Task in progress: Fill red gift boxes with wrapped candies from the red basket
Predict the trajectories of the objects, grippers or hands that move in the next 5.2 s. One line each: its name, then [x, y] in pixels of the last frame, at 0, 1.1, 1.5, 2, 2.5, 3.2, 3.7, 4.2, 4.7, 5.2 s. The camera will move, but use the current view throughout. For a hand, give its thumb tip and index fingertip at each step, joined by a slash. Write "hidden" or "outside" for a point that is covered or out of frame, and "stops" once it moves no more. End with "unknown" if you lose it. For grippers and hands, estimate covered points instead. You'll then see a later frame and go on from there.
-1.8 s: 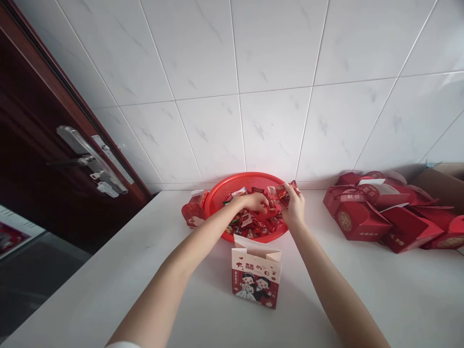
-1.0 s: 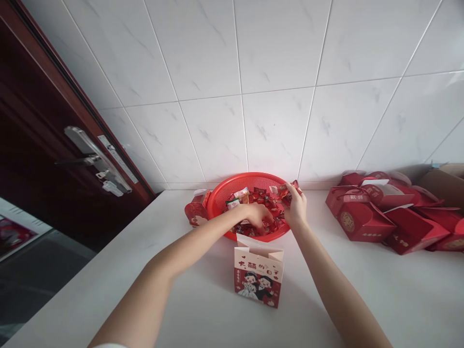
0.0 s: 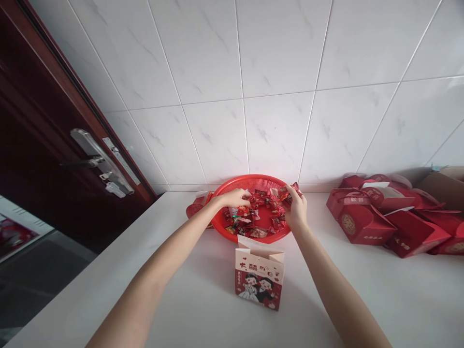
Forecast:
handful of red wrapped candies: [291, 194] [290, 194] [289, 194] [289, 193] [286, 194] [282, 196] [280, 197] [285, 196] stops
shiny gold wrapped candy: hidden hidden hidden hidden [248, 196] [253, 194] [260, 194] [256, 190] [243, 194] [243, 194]
left hand: [249, 206]/[247, 206] [253, 236]/[264, 239] [256, 235]/[264, 235] [256, 236]/[264, 238] [254, 207]/[252, 202] [258, 186]/[261, 192] [272, 205]/[271, 187] [259, 194]/[258, 186] [254, 233]/[256, 218] [253, 214]/[259, 207]
right hand: [285, 184]/[289, 190] [283, 184]/[287, 190] [283, 185]/[287, 190] [283, 185]/[287, 190] [278, 186]/[282, 190] [270, 189]/[271, 193] [266, 193]/[267, 195] [272, 187]/[274, 193] [275, 186]/[278, 193] [278, 185]/[282, 193]

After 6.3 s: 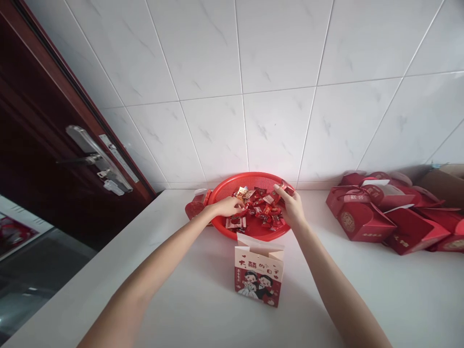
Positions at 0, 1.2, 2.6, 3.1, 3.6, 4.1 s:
gift box printed with a cartoon wedding couple: [258, 276] [258, 276] [255, 300] [262, 301] [257, 276] [256, 267]
handful of red wrapped candies: [285, 191] [283, 194] [281, 221] [282, 252] [273, 258] [265, 235]
left hand: [242, 210]/[244, 211] [246, 247]/[250, 251] [244, 274]/[245, 275] [250, 305]/[259, 266] [249, 290]/[257, 247] [248, 283]/[254, 242]
right hand: [273, 184]/[276, 190] [268, 199]/[271, 195] [268, 235]/[284, 232] [274, 270]/[271, 264] [262, 265]/[270, 269] [252, 245]/[253, 242]

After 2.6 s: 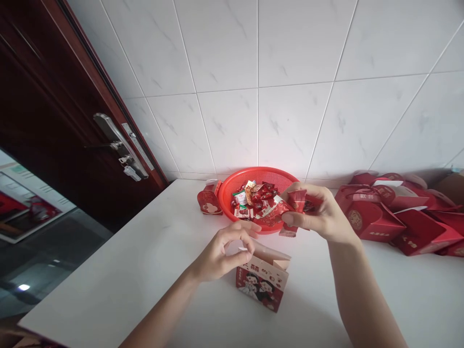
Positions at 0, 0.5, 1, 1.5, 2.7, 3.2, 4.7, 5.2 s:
gift box printed with a cartoon wedding couple: [262, 278] [268, 280] [263, 259] [263, 252] [261, 248] stops
handful of red wrapped candies: [294, 206] [292, 233] [282, 240] [277, 218] [276, 219] [265, 237] hidden hidden
left hand: [254, 254]/[255, 255] [258, 280]/[267, 249] [257, 269]/[266, 232] [256, 263]/[263, 228] [256, 258]/[259, 224] [256, 256]/[262, 225] [257, 255]/[260, 225] [252, 189]/[257, 183]
right hand: [281, 217]/[295, 216] [285, 248]/[282, 243] [271, 245]/[280, 249] [265, 226]/[265, 224] [263, 223]/[261, 220] [260, 240]/[251, 243] [277, 242]/[287, 241] [272, 231]/[276, 227]

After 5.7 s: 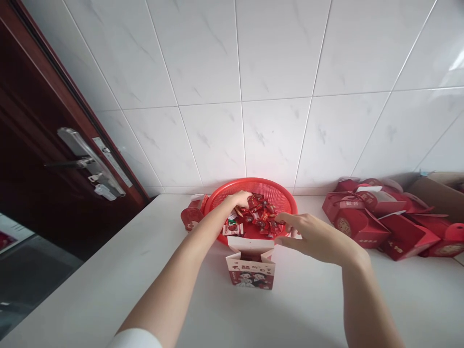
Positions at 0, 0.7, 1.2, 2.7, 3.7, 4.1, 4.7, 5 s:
dark red wrapped candy with gold emblem: hidden hidden hidden [252, 254] [254, 266] hidden hidden hidden
left hand: [249, 211]/[252, 205] [251, 204]/[249, 204] [254, 220]/[254, 214] [246, 287]/[252, 253] [247, 268]/[247, 239] [244, 264]/[246, 240] [238, 231]/[236, 211] [235, 227]/[236, 210]
right hand: [278, 236]/[276, 228] [281, 233]/[277, 226] [282, 232]/[284, 231] [263, 252]/[260, 256] [260, 252]/[263, 269] [269, 238]/[267, 226] [265, 230]/[269, 235] [264, 228]/[266, 231]

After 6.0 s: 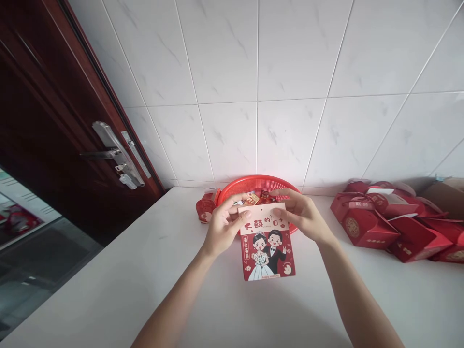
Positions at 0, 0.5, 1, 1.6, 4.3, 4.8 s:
left hand: [253, 212]/[251, 198] [253, 209]/[255, 218] [254, 210]/[254, 223] [256, 213]/[262, 210] unknown
right hand: [274, 211]/[268, 198] [277, 209]/[273, 211] [277, 209]/[276, 213] [285, 219]/[286, 224] unknown

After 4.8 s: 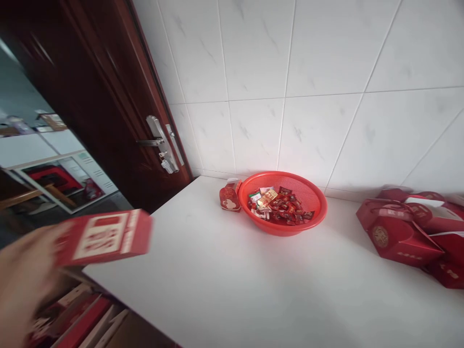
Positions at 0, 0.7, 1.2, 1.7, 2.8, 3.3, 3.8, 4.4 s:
red rectangular gift box with white interior: hidden [251, 249] [267, 259] [269, 255] [264, 253] stops

